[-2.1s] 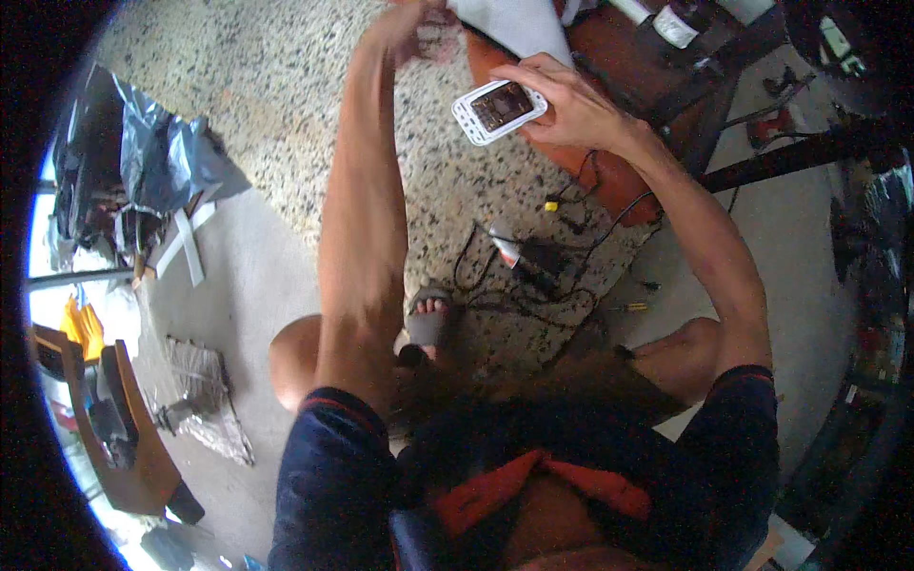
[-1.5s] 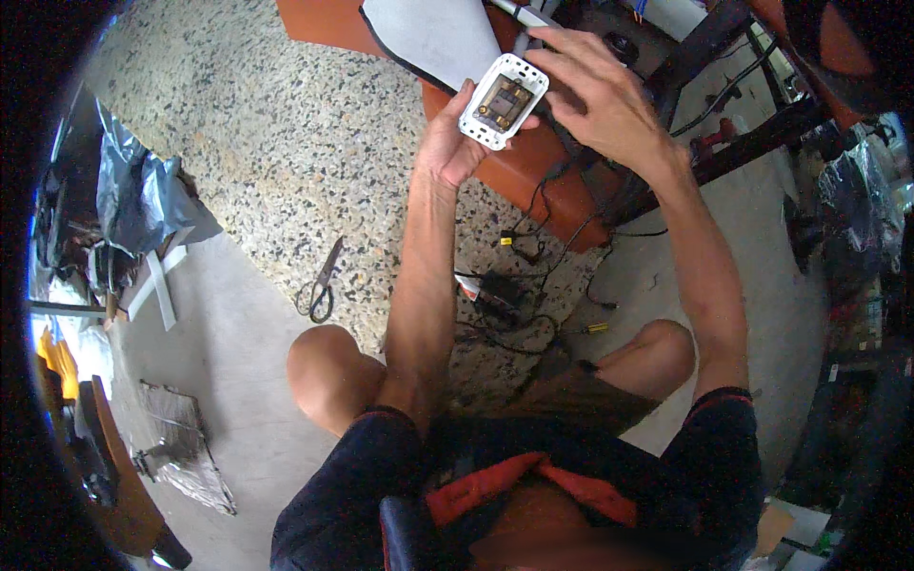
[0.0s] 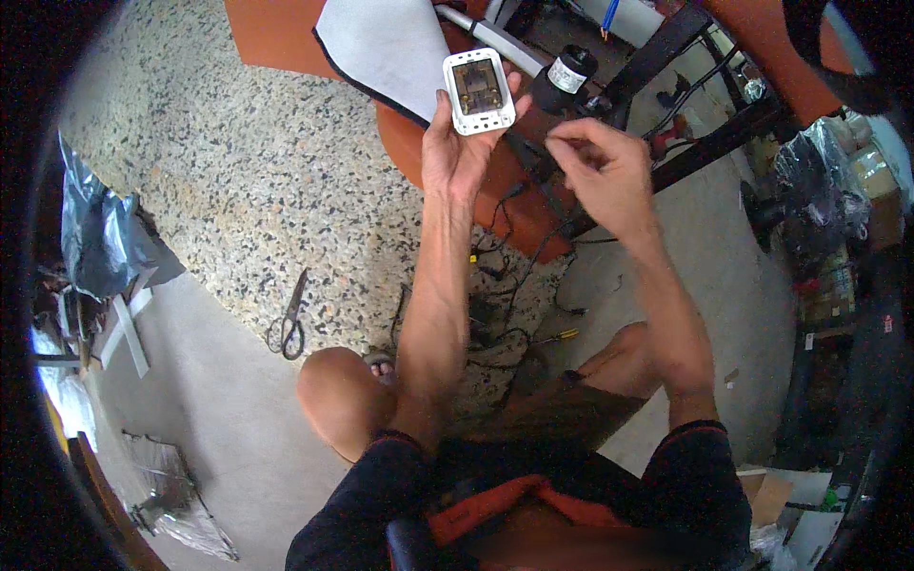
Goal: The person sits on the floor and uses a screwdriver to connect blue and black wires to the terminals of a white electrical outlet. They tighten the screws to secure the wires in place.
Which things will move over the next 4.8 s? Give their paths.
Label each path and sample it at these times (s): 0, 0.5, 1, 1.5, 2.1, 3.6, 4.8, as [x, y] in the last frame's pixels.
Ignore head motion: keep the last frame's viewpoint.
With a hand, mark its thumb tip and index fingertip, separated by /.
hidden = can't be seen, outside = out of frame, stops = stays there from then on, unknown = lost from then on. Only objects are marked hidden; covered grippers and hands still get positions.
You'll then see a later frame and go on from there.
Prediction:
white electrical outlet: [478, 90] [444, 102] [459, 111] [393, 106] [366, 113] stops
yellow and black screwdriver: [557, 337] [557, 337] [550, 285] [529, 170] [448, 158] [448, 165] [448, 168]
left hand: [435, 91]/[471, 62] [426, 98]/[446, 69] [413, 102]/[458, 75] [346, 112]/[375, 71] [326, 126]/[349, 82] [333, 119]/[354, 80] [331, 119]/[355, 79]
right hand: [553, 145]/[558, 141] [604, 302]/[607, 307] [598, 334]/[596, 327] [540, 188]/[537, 158] [460, 175]/[456, 149] [460, 178]/[461, 150] [450, 178]/[450, 168]

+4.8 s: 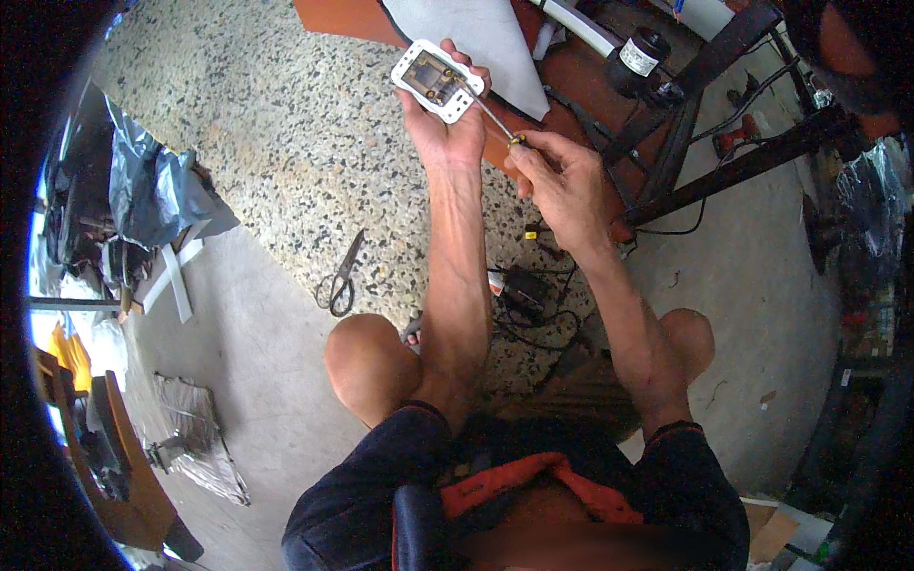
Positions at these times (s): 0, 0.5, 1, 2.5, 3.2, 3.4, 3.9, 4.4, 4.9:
white electrical outlet: [437, 81] [441, 78] [452, 77] [467, 80] [474, 81] [474, 83] [475, 84] [478, 88] [484, 89]
yellow and black screwdriver: [514, 140] [522, 149] [519, 133] [526, 130] [529, 130] [531, 143] [529, 142] [504, 131] [496, 130]
left hand: [396, 84]/[422, 46] [391, 79]/[423, 40] [401, 78]/[437, 41] [414, 78]/[455, 43] [423, 79]/[462, 46] [425, 79]/[463, 47] [429, 80]/[464, 48] [431, 91]/[470, 58] [438, 88]/[477, 58]
right hand: [516, 150]/[517, 141] [520, 154]/[523, 145] [534, 142]/[534, 141] [528, 142]/[532, 139] [530, 143]/[537, 140] [526, 146]/[533, 145] [528, 149]/[534, 147] [495, 129]/[498, 120] [505, 130]/[508, 115]

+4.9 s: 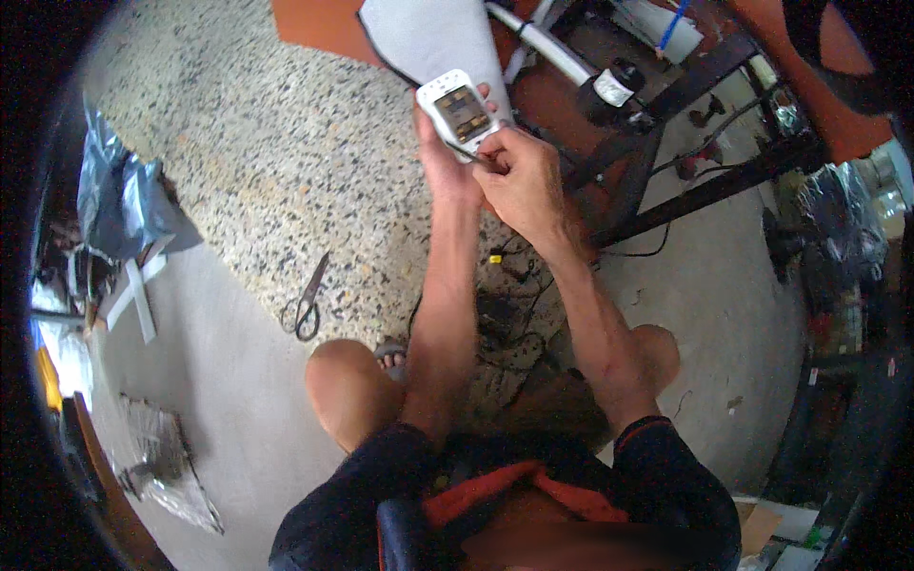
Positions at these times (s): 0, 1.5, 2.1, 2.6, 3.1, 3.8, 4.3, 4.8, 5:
white electrical outlet: [460, 114] [540, 140] [617, 69] [602, 36] [597, 58] [550, 29] [532, 11] outside outside
yellow and black screwdriver: [471, 157] hidden [704, 95] [709, 48] [698, 58] [665, 37] [636, 48] [652, 80] [711, 50]
pair of blue wires: [673, 24] [673, 24] [680, 9] [690, 8] outside outside outside outside outside
black cable: [618, 2] [618, 2] [618, 2] [618, 2] [618, 2] [618, 2] outside outside outside
left hand: [414, 112]/[455, 82] [511, 97]/[561, 115] [582, 35]/[631, 42] [557, 8]/[607, 6] [562, 25]/[603, 35] [589, 24]/[565, 21] [584, 23]/[557, 7] outside outside
right hand: [480, 158]/[484, 143] [596, 121]/[593, 118] [653, 19]/[653, 28] [665, 17]/[654, 15] [651, 33]/[648, 31] [625, 25]/[623, 37] [612, 3]/outside [636, 10]/[622, 5] outside

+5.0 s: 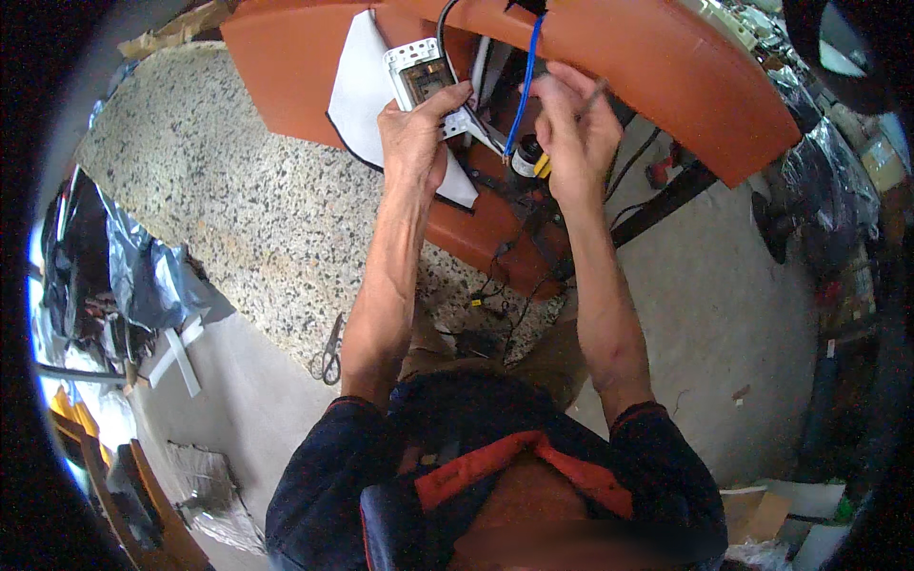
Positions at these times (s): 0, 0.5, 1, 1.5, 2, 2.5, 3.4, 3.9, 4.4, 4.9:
white electrical outlet: [427, 87] [416, 74] [403, 72] [377, 75] [357, 72] [404, 174] [418, 143] [427, 139] [434, 140] [463, 149]
yellow and black screwdriver: [566, 137] [519, 113] [506, 136] [487, 129] [481, 125] [485, 120] [489, 110] [495, 108] [493, 111] [510, 119]
pair of blue wires: [527, 83] [483, 77] [485, 90] [484, 82] [474, 79] [464, 72] [477, 77] [484, 79] [495, 72] [503, 76]
black cable: [444, 50] [450, 59] [441, 81] [418, 89] [448, 87] stops
left hand: [463, 90]/[451, 77] [456, 92]/[454, 83] [425, 56]/[425, 47] [403, 65]/[398, 54] [392, 65]/[386, 61] [401, 157]/[425, 147] [382, 129]/[417, 110] [392, 125]/[423, 109] [397, 127]/[430, 111] [432, 127]/[463, 121]
right hand: [549, 84]/[545, 76] [468, 97]/[472, 98] [456, 124]/[447, 119] [447, 116]/[430, 117] [435, 109]/[438, 123] [423, 100]/[441, 113] [427, 106]/[445, 124] [434, 113]/[453, 126] [441, 118]/[469, 129] [455, 124]/[471, 127]

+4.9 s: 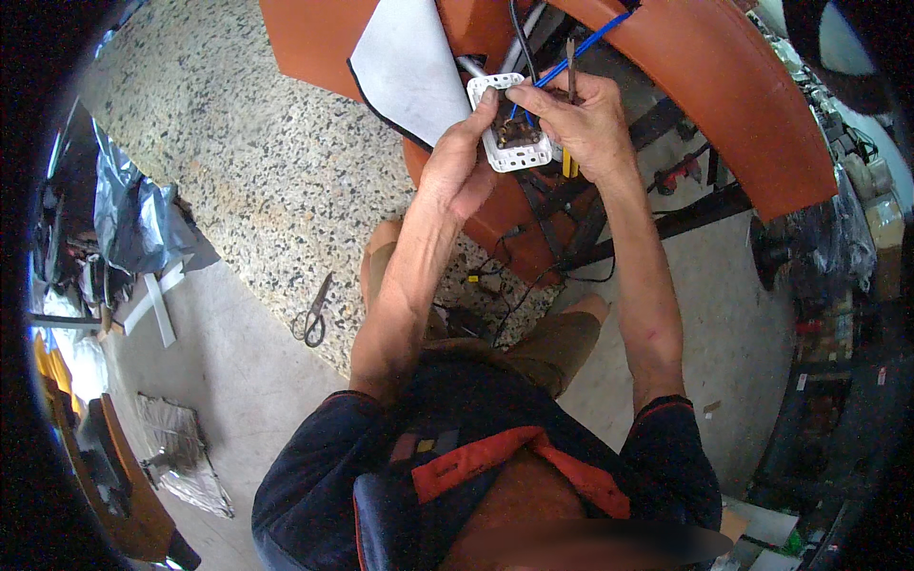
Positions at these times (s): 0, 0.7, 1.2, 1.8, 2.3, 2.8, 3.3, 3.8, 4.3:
white electrical outlet: [510, 121] [520, 127] [520, 126] [524, 130] [523, 132] [520, 127] [528, 132] [536, 144] [529, 135]
yellow and black screwdriver: [571, 103] [606, 113] [610, 125] [602, 128] [602, 130] [594, 127] [605, 126] [612, 136] [607, 115]
pair of blue wires: [571, 57] [576, 71] [570, 78] [572, 85] [570, 90] [560, 83] [564, 85] [562, 84] [560, 79]
left hand: [483, 91]/[514, 93] [528, 135]/[533, 120] [532, 135]/[533, 120] [529, 138]/[536, 128] [524, 141]/[535, 130] [528, 137]/[533, 123] [545, 144]/[545, 127] [538, 134]/[542, 129] [522, 129]/[532, 121]
right hand: [513, 94]/[524, 101] [553, 104]/[555, 113] [551, 123]/[560, 112] [558, 133]/[563, 134] [557, 132]/[563, 134] [545, 125]/[550, 120] [553, 132]/[553, 124] [557, 125]/[553, 124] [549, 126]/[549, 125]

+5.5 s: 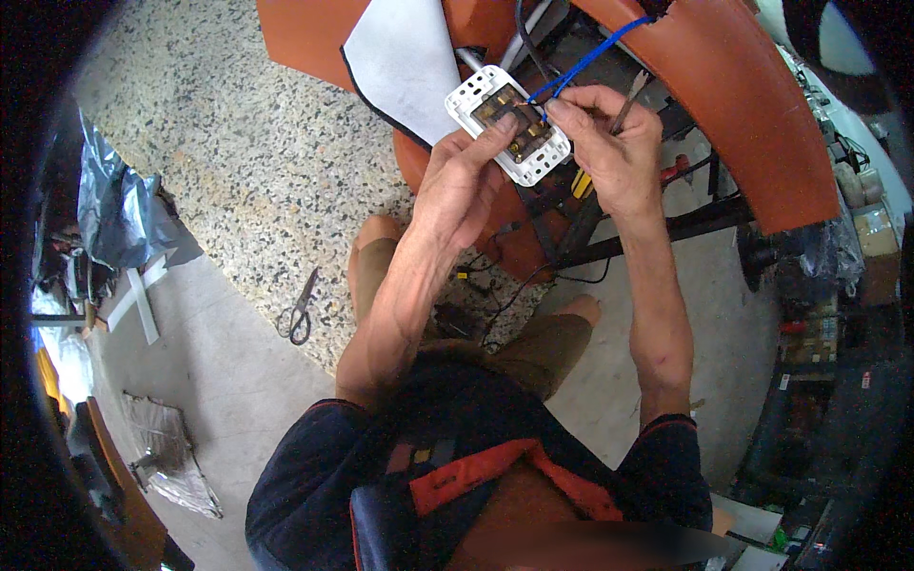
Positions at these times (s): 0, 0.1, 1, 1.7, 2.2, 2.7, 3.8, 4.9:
white electrical outlet: [507, 126] [510, 126] [531, 141] [533, 138] [542, 139] [545, 139] [531, 137] [504, 104]
yellow and black screwdriver: [613, 133] [613, 132] [607, 114] [595, 94] [596, 86] [595, 86] [593, 85] [609, 97]
left hand: [504, 118]/[520, 113] [508, 119]/[523, 114] [519, 116]/[539, 120] [508, 114]/[529, 113] [522, 114]/[541, 120] [527, 115]/[546, 124] [527, 110]/[537, 110] [506, 108]/[518, 97]
right hand: [556, 106]/[553, 107] [555, 107]/[554, 108] [553, 117]/[555, 117] [542, 112]/[548, 109] [546, 111]/[558, 108] [550, 110]/[564, 109] [534, 86]/[547, 95] [546, 86]/[553, 88]

